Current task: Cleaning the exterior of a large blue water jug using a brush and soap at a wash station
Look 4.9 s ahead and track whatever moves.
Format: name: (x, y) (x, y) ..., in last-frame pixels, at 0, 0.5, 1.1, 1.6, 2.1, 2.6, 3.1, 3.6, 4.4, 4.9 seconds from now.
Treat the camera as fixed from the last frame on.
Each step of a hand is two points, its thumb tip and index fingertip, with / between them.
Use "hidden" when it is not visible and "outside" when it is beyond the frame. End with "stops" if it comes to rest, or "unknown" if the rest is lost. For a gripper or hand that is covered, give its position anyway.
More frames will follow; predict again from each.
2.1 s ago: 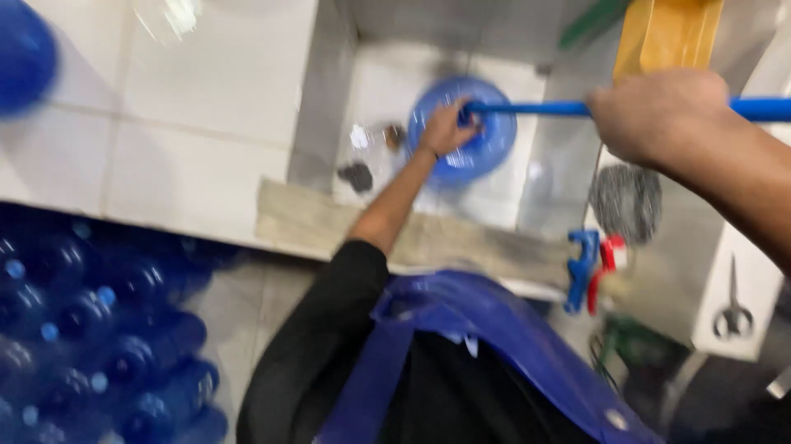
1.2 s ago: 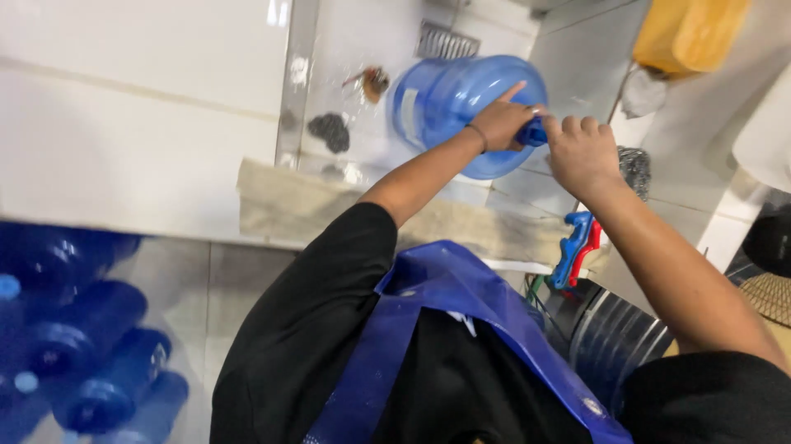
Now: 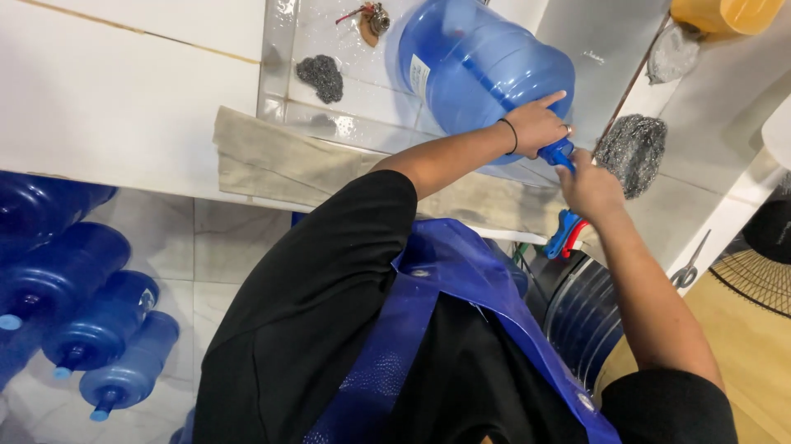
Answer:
large blue water jug: (484, 76) (481, 69) (486, 63) (487, 39) (484, 29) (474, 16) (481, 31) (466, 23) (470, 15) (478, 29)
long blue-handled bottle brush: (513, 109) (501, 113) (506, 106) (509, 93) stops
left hand: (532, 154)/(565, 130) (526, 153)/(552, 133) (523, 151)/(540, 139) (515, 131)/(542, 128) (513, 135)/(535, 125) (500, 125)/(532, 118) (520, 124)/(540, 115) (490, 127)/(526, 122) (495, 127)/(524, 121) (521, 122)/(538, 112)
right hand: (556, 170)/(571, 165) (545, 172)/(559, 161) (536, 175)/(547, 165) (545, 164)/(554, 153) (534, 154)/(543, 143) (533, 148)/(542, 140) (536, 145)/(545, 138) (523, 148)/(528, 145) (533, 151)/(540, 141) (537, 145)/(545, 136)

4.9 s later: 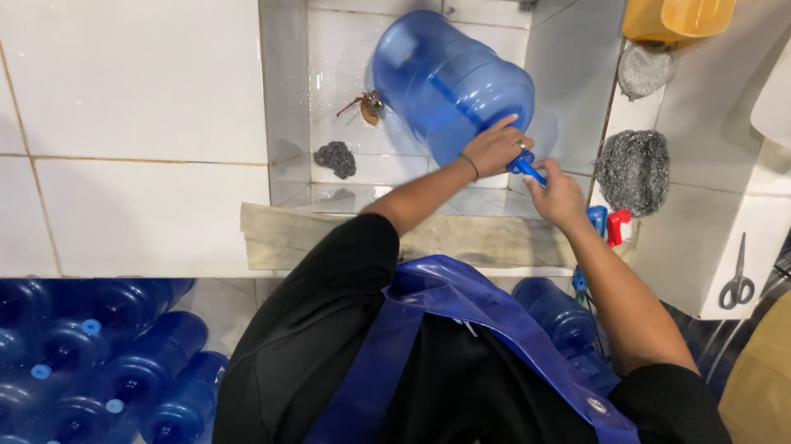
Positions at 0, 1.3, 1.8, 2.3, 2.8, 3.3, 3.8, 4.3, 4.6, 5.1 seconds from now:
long blue-handled bottle brush: (487, 133) (488, 132) (500, 143) (499, 146) (514, 149) (503, 157) (514, 158) (504, 157) (507, 168) (516, 180)
left hand: (515, 158)/(528, 146) (498, 166)/(528, 151) (512, 162)/(534, 146) (497, 174)/(520, 161) (505, 166)/(526, 150) (489, 173)/(517, 162) (504, 168)/(523, 157) (488, 172)/(517, 161) (491, 173)/(519, 161) (485, 173)/(511, 163)
right hand: (529, 176)/(537, 166) (532, 182)/(538, 171) (537, 185)/(545, 175) (536, 197)/(539, 187) (555, 211)/(557, 198) (543, 219)/(544, 208) (546, 218)/(547, 207) (544, 220)/(541, 211) (548, 229)/(551, 213) (564, 253)/(563, 239)

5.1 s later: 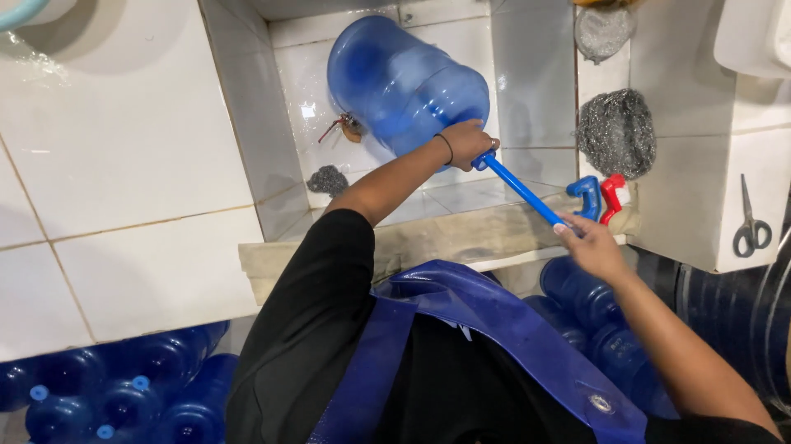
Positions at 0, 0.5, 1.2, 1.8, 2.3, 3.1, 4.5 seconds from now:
large blue water jug: (409, 89) (421, 95) (409, 89) (414, 73) (408, 79) (393, 82) (392, 89)
long blue-handled bottle brush: (497, 166) (501, 163) (508, 168) (504, 162) (512, 165) (511, 182) (517, 178)
left hand: (468, 166)/(492, 150) (490, 148)/(504, 133) (482, 147)/(489, 134) (478, 144)/(487, 136) (483, 132)/(490, 113) (459, 153)/(475, 146) (464, 135)/(474, 119)
right hand: (560, 229)/(558, 215) (564, 230)/(562, 214) (568, 236)/(571, 219) (563, 240)/(559, 227) (579, 238)/(576, 217) (589, 256)/(590, 228) (597, 260)/(586, 242)

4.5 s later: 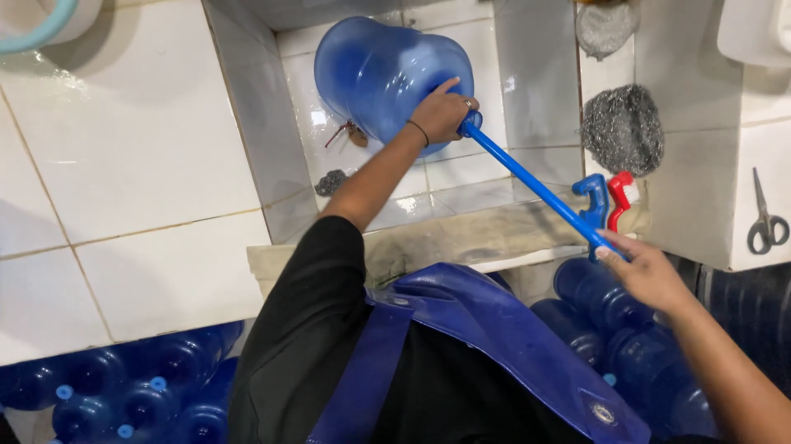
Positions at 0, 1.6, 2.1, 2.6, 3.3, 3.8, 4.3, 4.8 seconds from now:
large blue water jug: (394, 86) (435, 110) (437, 135) (442, 141) (444, 144) (453, 142) (458, 135) (457, 130)
long blue-handled bottle brush: (519, 171) (574, 151) (572, 149) (568, 163) (680, 187) (596, 62) outside outside
left hand: (466, 131)/(476, 114) (479, 126)/(479, 94) (496, 132)/(492, 121) (490, 154)/(479, 122) (481, 154)/(470, 123) (482, 154)/(465, 123) (465, 161)/(463, 127) (472, 154)/(460, 124)
right hand: (602, 252)/(591, 235) (693, 220)/(687, 179) (727, 230)/(726, 193) (581, 184)/(579, 147) (734, 262)/(754, 220) (606, 19)/outside outside outside

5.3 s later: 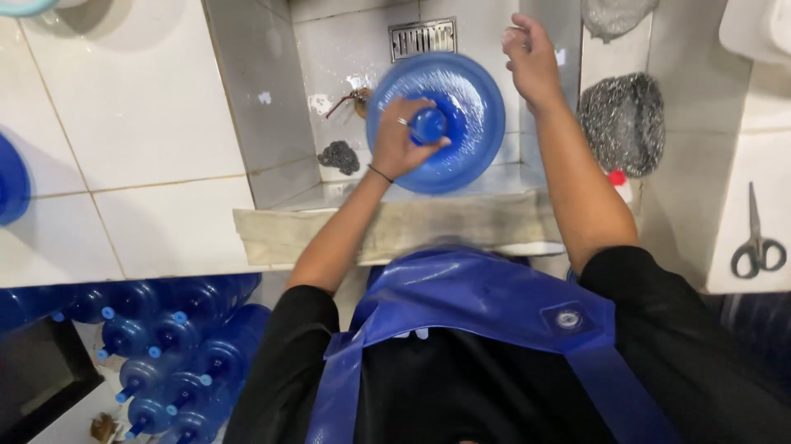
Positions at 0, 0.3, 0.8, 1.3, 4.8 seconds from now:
large blue water jug: (435, 122) (360, 136) (454, 131) (429, 96) (327, 74)
left hand: (450, 142)/(434, 106) (142, 119)/(193, 82) (302, 90)/(359, 100) (321, 103)/(368, 116) (300, 72)/(267, 31)
right hand: (508, 35)/(513, 18) (595, 62)/(561, 14) (607, 131)/(593, 79) (543, 76)/(536, 53) unknown

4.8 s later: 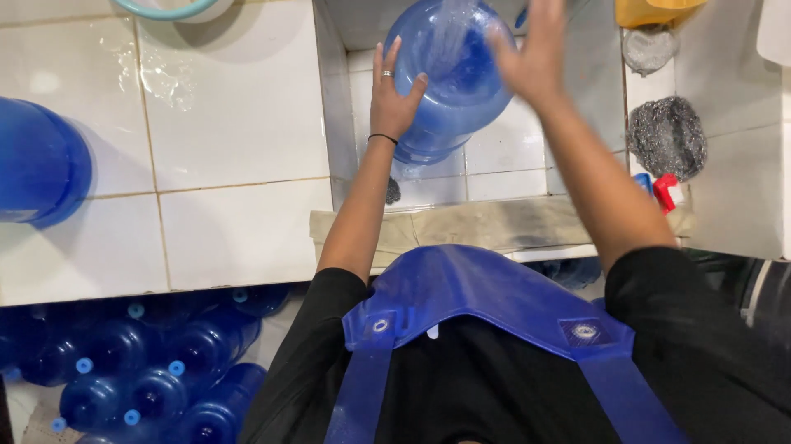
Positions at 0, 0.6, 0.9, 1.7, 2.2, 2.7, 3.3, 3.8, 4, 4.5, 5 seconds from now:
large blue water jug: (445, 76) (463, 82) (461, 86) (466, 78) (475, 75) (478, 73) (453, 85) (458, 94) (466, 91) (452, 88) (463, 90)
left hand: (422, 73)/(398, 38) (435, 91)/(404, 53) (431, 80)/(398, 44) (427, 83)/(404, 60) (460, 42)/(456, 29) (458, 62)/(443, 34) (467, 51)/(464, 25) (394, 98)/(400, 108) (409, 92)/(406, 100) (463, 41)/(468, 27) (396, 101)/(401, 110)

